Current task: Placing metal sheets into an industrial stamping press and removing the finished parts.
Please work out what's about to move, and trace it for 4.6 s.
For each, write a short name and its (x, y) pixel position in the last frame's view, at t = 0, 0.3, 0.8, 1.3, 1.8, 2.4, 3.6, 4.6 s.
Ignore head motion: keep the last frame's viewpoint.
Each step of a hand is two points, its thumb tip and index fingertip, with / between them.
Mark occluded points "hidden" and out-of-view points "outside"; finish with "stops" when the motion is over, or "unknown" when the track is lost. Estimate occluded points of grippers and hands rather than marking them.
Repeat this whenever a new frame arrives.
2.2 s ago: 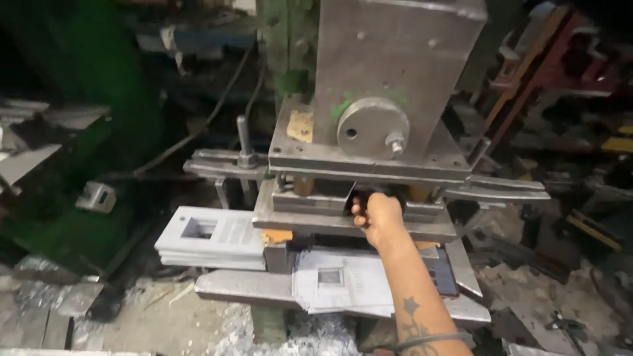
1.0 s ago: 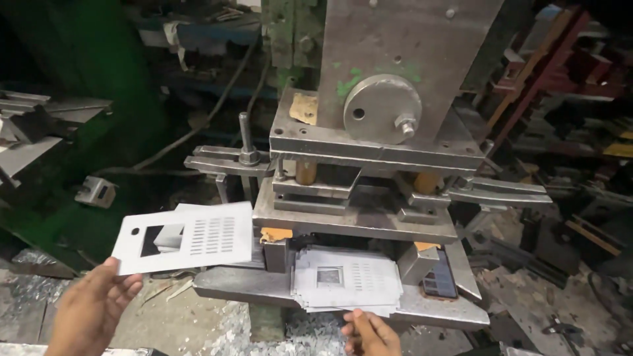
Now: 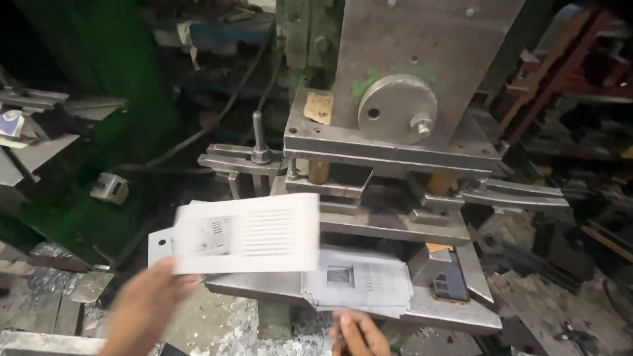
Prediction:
slotted metal sheet: (247, 235) (373, 217) (388, 189) (392, 191) (391, 189) (387, 196) (354, 283) (354, 283)
slotted metal sheet: (203, 244) (203, 244) (203, 244) (203, 244) (203, 244) (187, 257) (375, 203) (388, 187)
left hand: (166, 263)/(185, 262) (301, 224)/(320, 230) (215, 313)/(228, 312) (163, 318)/(177, 315) (123, 280)/(153, 287) (121, 293)/(128, 293) (308, 233)/(317, 231) (173, 235)/(168, 238)
right hand: (347, 321)/(338, 317) (380, 238)/(372, 243) (381, 203)/(375, 200) (387, 207)/(382, 201) (381, 206)/(375, 201) (382, 205)/(373, 199) (373, 219)/(361, 220) (378, 206)/(371, 203)

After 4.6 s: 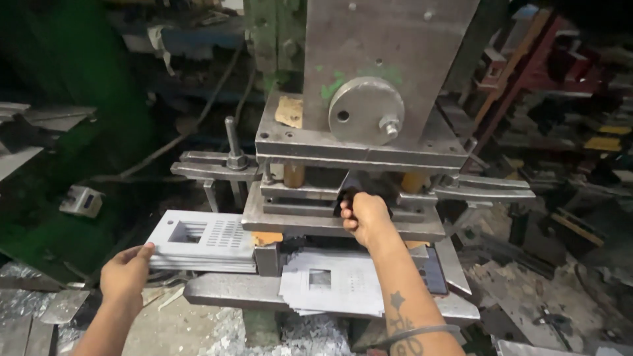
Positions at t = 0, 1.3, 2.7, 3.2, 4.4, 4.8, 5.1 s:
slotted metal sheet: (364, 186) (353, 258) (339, 283) (339, 283) hidden hidden hidden
slotted metal sheet: (203, 234) (141, 283) (366, 188) (368, 188) (343, 289) (340, 282) (340, 282)
slotted metal sheet: hidden (202, 236) (202, 236) (198, 238) (311, 251) (357, 194) (363, 188)
left hand: (149, 247)/(144, 251) (65, 320)/(74, 319) (143, 262)/(144, 258) (136, 256)/(136, 257) (227, 269)/(239, 268) (282, 242)/(297, 238) (212, 296)/(221, 293)
right hand: (355, 205)/(348, 202) (373, 288)/(366, 294) (359, 205)/(353, 201) (361, 205)/(353, 202) (360, 302)/(352, 314) (363, 203)/(353, 208) (361, 203)/(351, 203)

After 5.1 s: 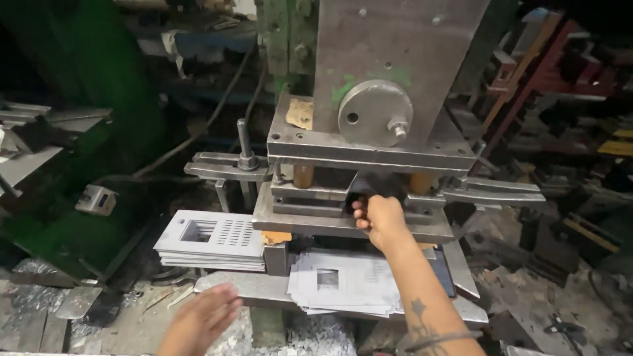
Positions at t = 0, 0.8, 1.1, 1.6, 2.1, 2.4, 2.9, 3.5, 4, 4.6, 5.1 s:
slotted metal sheet: (371, 187) (375, 188) (373, 193) (359, 204) (349, 283) (349, 280) (349, 280) (349, 280) (349, 280) hidden hidden
slotted metal sheet: (213, 233) (206, 235) (191, 251) (183, 268) (293, 248) (368, 203) (377, 188) (379, 188) (378, 193) (365, 252) (349, 281)
slotted metal sheet: hidden hidden hidden (217, 232) (217, 232) (217, 232) (217, 232) (217, 232) (178, 255) (158, 274) (361, 231)
left hand: (220, 290)/(228, 288) (149, 250)/(149, 251) (125, 279)/(133, 283) (121, 305)/(130, 306) (212, 270)/(227, 269) (307, 229)/(318, 230) (203, 306)/(210, 303) (177, 238)/(165, 243) (114, 281)/(121, 284) (86, 314)/(98, 317) (293, 239)/(301, 238)
right hand: (368, 201)/(359, 202) (368, 205)/(361, 201) (368, 206)/(360, 200) (371, 214)/(370, 219) (361, 309)/(356, 314) (373, 227)/(361, 225) (371, 203)/(362, 202) (369, 205)/(359, 204) (370, 205)/(358, 203) (384, 277)/(378, 277) (369, 275)/(360, 267)

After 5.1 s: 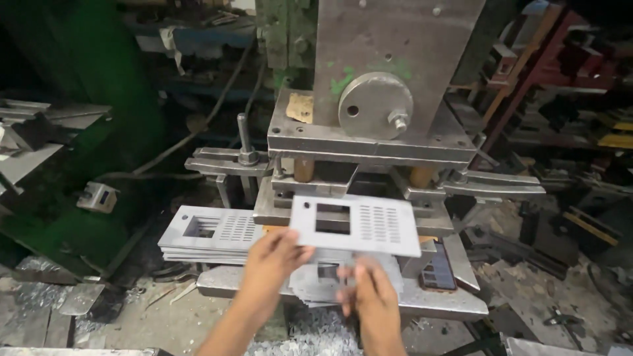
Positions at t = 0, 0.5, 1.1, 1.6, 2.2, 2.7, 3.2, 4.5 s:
slotted metal sheet: (354, 224) (370, 179) (371, 184) (371, 186) (352, 203) (349, 276) stops
slotted metal sheet: (215, 228) (215, 228) (215, 228) (215, 228) (186, 252) (266, 235) (372, 180) (372, 186)
left hand: (286, 233)/(295, 232) (232, 287)/(238, 284) (161, 237)/(156, 243) (153, 246)/(156, 247) (122, 297)/(129, 296) (184, 266)/(199, 266) (298, 234)/(310, 234) (181, 239)/(161, 240)
right hand: (363, 268)/(354, 260) (363, 195)/(355, 202) (365, 201)/(355, 200) (365, 202)/(354, 199) (369, 220)/(364, 224) (367, 295)/(356, 303) (368, 191)/(356, 198) (368, 201)/(358, 197)

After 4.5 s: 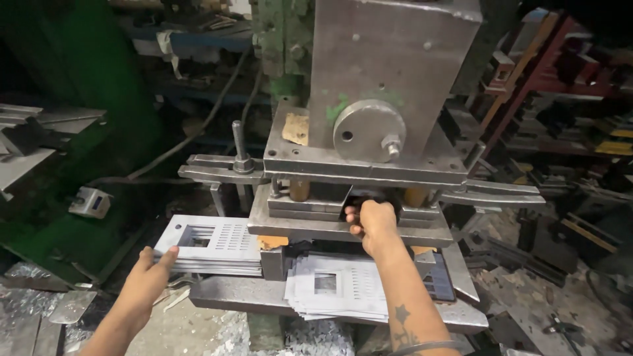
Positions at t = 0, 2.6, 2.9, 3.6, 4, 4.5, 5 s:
slotted metal sheet: (369, 195) (338, 284) (338, 284) (338, 284) (338, 284) (338, 284) hidden
slotted metal sheet: (211, 238) (128, 249) (269, 243) (371, 187) (367, 187) (363, 192) (348, 276)
slotted metal sheet: hidden (202, 247) (202, 247) (202, 247) (202, 247) (188, 252) (187, 254)
left hand: (175, 249)/(154, 250) (76, 296)/(85, 289) (187, 266)/(205, 268) (233, 310)/(243, 308) (134, 281)/(154, 290) (121, 282)/(132, 288) (110, 304)/(123, 303)

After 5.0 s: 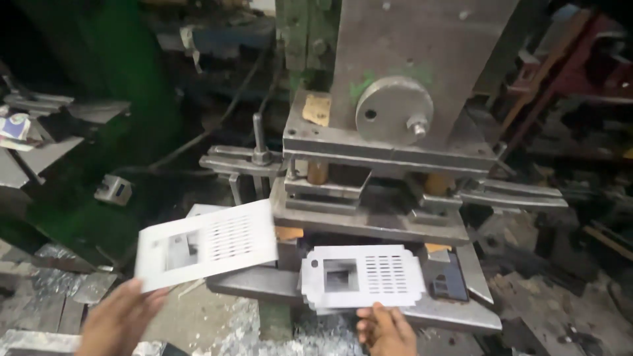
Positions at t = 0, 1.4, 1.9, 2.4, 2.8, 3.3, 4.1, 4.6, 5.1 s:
slotted metal sheet: (207, 244) (389, 189) (390, 193) (383, 267) (353, 282) (361, 283) stops
slotted metal sheet: hidden (230, 240) (230, 240) (230, 240) (216, 239) (224, 236) (308, 246) (388, 187) (396, 189)
left hand: (134, 286)/(145, 286) (43, 168)/(74, 163) unknown
right hand: (379, 308)/(375, 311) (380, 208)/(372, 204) (385, 201)/(379, 197) (398, 289)/(389, 295) (368, 313)/(361, 328) (373, 310)/(364, 320) (356, 309)/(350, 298) (391, 201)/(389, 193) (390, 206)/(385, 198)

